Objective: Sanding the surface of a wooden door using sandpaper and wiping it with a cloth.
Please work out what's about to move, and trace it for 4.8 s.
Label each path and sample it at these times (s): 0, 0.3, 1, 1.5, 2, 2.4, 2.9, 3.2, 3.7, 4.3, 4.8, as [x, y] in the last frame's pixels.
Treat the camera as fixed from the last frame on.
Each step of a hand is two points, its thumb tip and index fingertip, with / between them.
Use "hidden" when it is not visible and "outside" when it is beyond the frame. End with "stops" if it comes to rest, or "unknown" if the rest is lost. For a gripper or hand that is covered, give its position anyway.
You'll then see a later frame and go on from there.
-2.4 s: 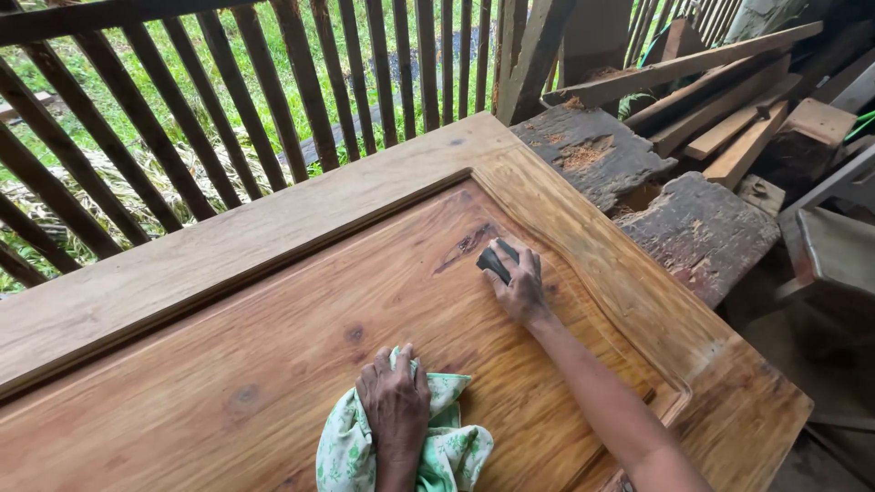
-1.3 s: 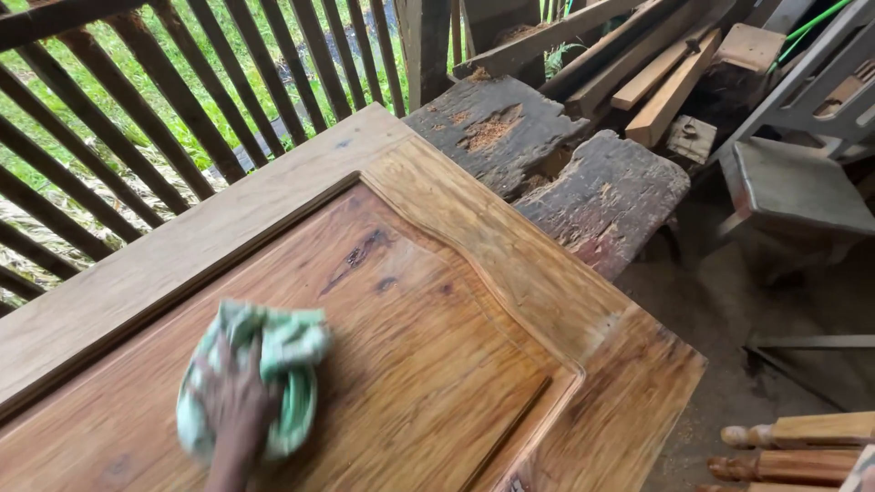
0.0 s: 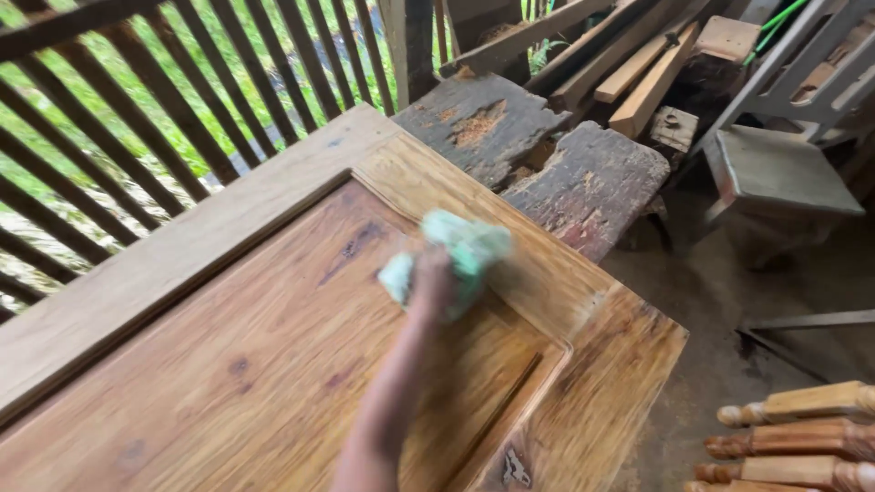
green and white floral cloth: [451, 262] [558, 370] [234, 460] outside stops
dark sandpaper-wrapped sanding block: hidden [834, 418] [735, 353] [813, 428] [722, 402] [654, 383] [575, 360] [401, 315] [351, 268] [354, 262] [358, 258]
left hand: [450, 266]/[450, 259] [542, 370]/[541, 358] [247, 475]/[181, 430] [431, 287]/[383, 263] [449, 258]/[402, 237] [450, 252]/[399, 233] [383, 359]/[341, 328] [319, 396]/[258, 387] [300, 352]/[237, 358] stops

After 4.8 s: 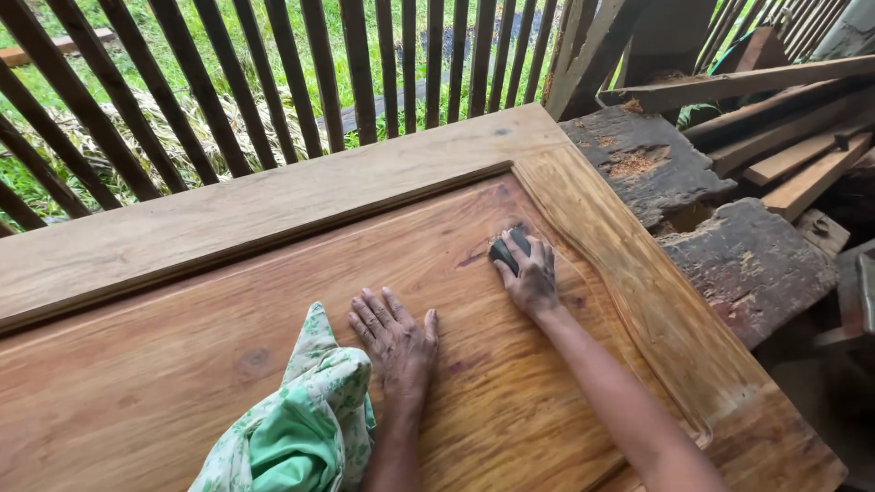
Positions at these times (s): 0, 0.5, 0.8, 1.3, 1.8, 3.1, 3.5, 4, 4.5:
dark sandpaper-wrapped sanding block: [510, 249] [508, 246] [506, 248] [504, 253] [506, 232] [519, 220] [522, 221] [524, 227] [506, 233]
right hand: [493, 263]/[502, 233] [492, 256]/[502, 227] [491, 263]/[500, 234] [488, 266]/[497, 238] [491, 243]/[499, 215] [503, 230]/[516, 205] [507, 233]/[517, 207] [509, 237]/[523, 211] [492, 243]/[499, 215]

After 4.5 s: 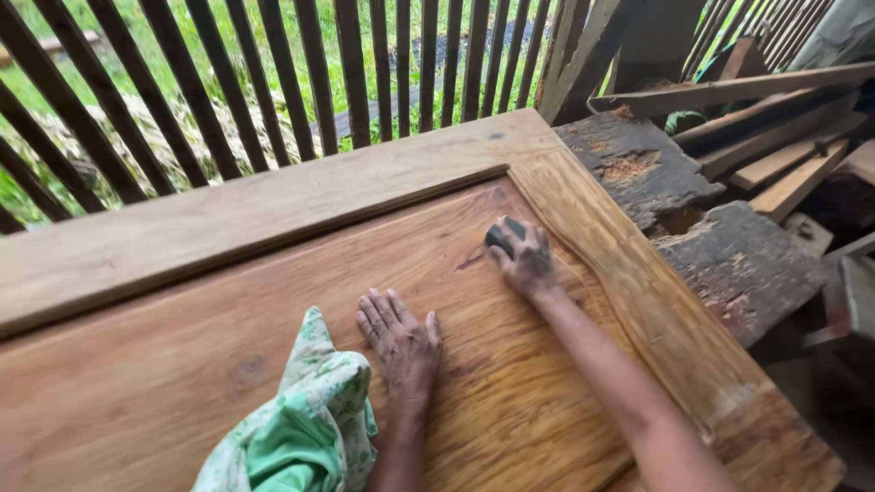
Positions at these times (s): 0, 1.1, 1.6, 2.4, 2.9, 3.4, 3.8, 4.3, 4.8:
dark sandpaper-wrapped sanding block: [505, 236] [514, 247] [527, 216] [524, 234] [522, 240] [519, 220] [522, 225] [525, 244] [522, 237]
right hand: [491, 247]/[497, 218] [499, 258]/[507, 230] [515, 226]/[524, 200] [510, 245]/[521, 217] [507, 252]/[517, 225] [504, 230]/[516, 204] [508, 236]/[518, 210] [512, 255]/[521, 231] [507, 250]/[514, 227]

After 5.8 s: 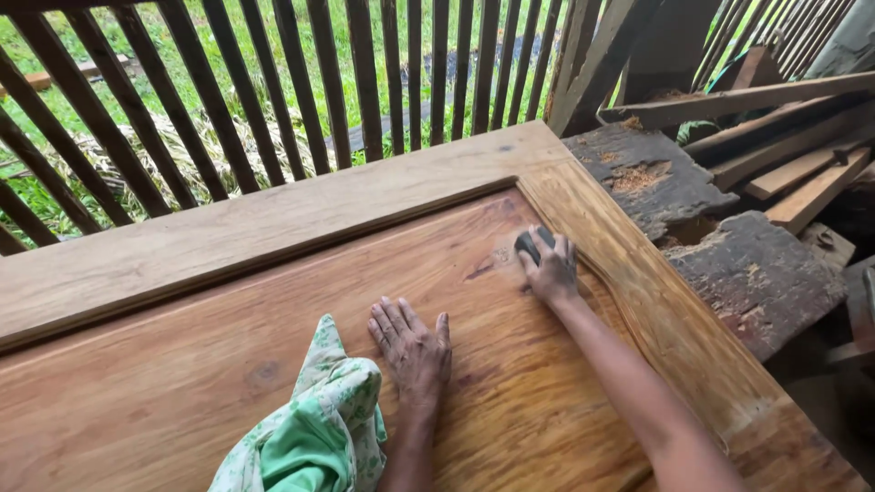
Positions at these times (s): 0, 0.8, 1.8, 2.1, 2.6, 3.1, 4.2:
dark sandpaper-wrapped sanding block: [535, 243] [536, 249] [539, 223] [540, 228] [540, 223] [545, 243] [543, 237]
right hand: [518, 256]/[530, 229] [521, 261]/[530, 233] [524, 234]/[534, 208] [526, 238]/[534, 212] [525, 235]/[535, 208] [531, 253]/[540, 227] [530, 247]/[539, 220]

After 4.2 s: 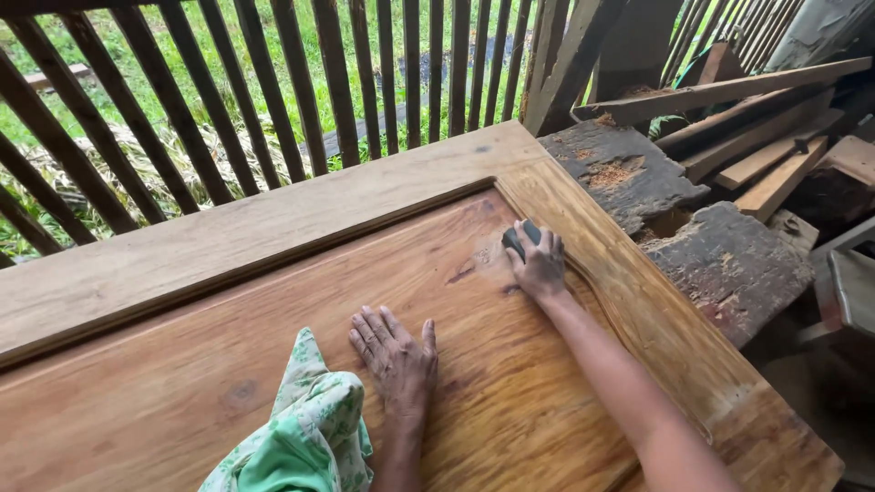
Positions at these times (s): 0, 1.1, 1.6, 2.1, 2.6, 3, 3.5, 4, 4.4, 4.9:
dark sandpaper-wrapped sanding block: [521, 238] [513, 254] [509, 249] [507, 242] [504, 239] [501, 256] [499, 239] [499, 239] [495, 249] [492, 256]
right hand: [508, 248]/[516, 221] [500, 264]/[508, 236] [498, 260]/[505, 233] [486, 249]/[503, 227] [490, 245]/[500, 226] [489, 260]/[496, 240] [482, 246]/[493, 223] [483, 247]/[490, 221] [483, 255]/[489, 230] [475, 264]/[484, 243]

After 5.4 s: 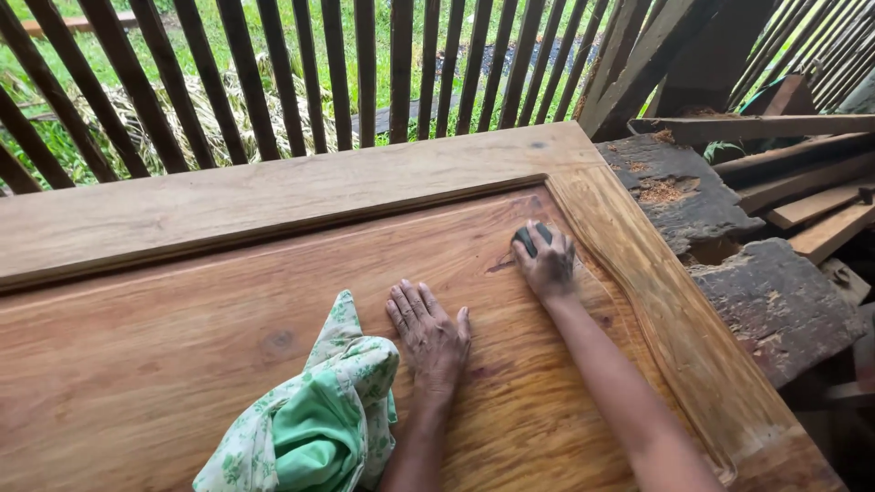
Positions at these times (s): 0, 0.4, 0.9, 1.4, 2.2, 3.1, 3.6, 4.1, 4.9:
green and white floral cloth: [312, 407] [312, 407] [312, 407] [312, 407] [312, 407] [294, 409] [186, 397] stops
dark sandpaper-wrapped sanding block: [532, 239] [535, 239] [535, 235] [543, 249] [549, 256] [537, 237] [529, 256] [543, 250] [546, 236]
left hand: [465, 310]/[419, 285] [468, 311]/[423, 286] [468, 309]/[421, 287] [466, 312]/[421, 285] [465, 314]/[422, 290] [348, 404]/[326, 371] [358, 355]/[315, 325] [383, 343]/[335, 321] [384, 341]/[336, 320]
right hand: [515, 243]/[528, 224] [514, 242]/[529, 224] [514, 241]/[528, 220] [526, 255]/[540, 233] [531, 259]/[543, 235] [527, 243]/[539, 221] [520, 259]/[530, 238] [529, 253]/[541, 229] [532, 244]/[545, 223]

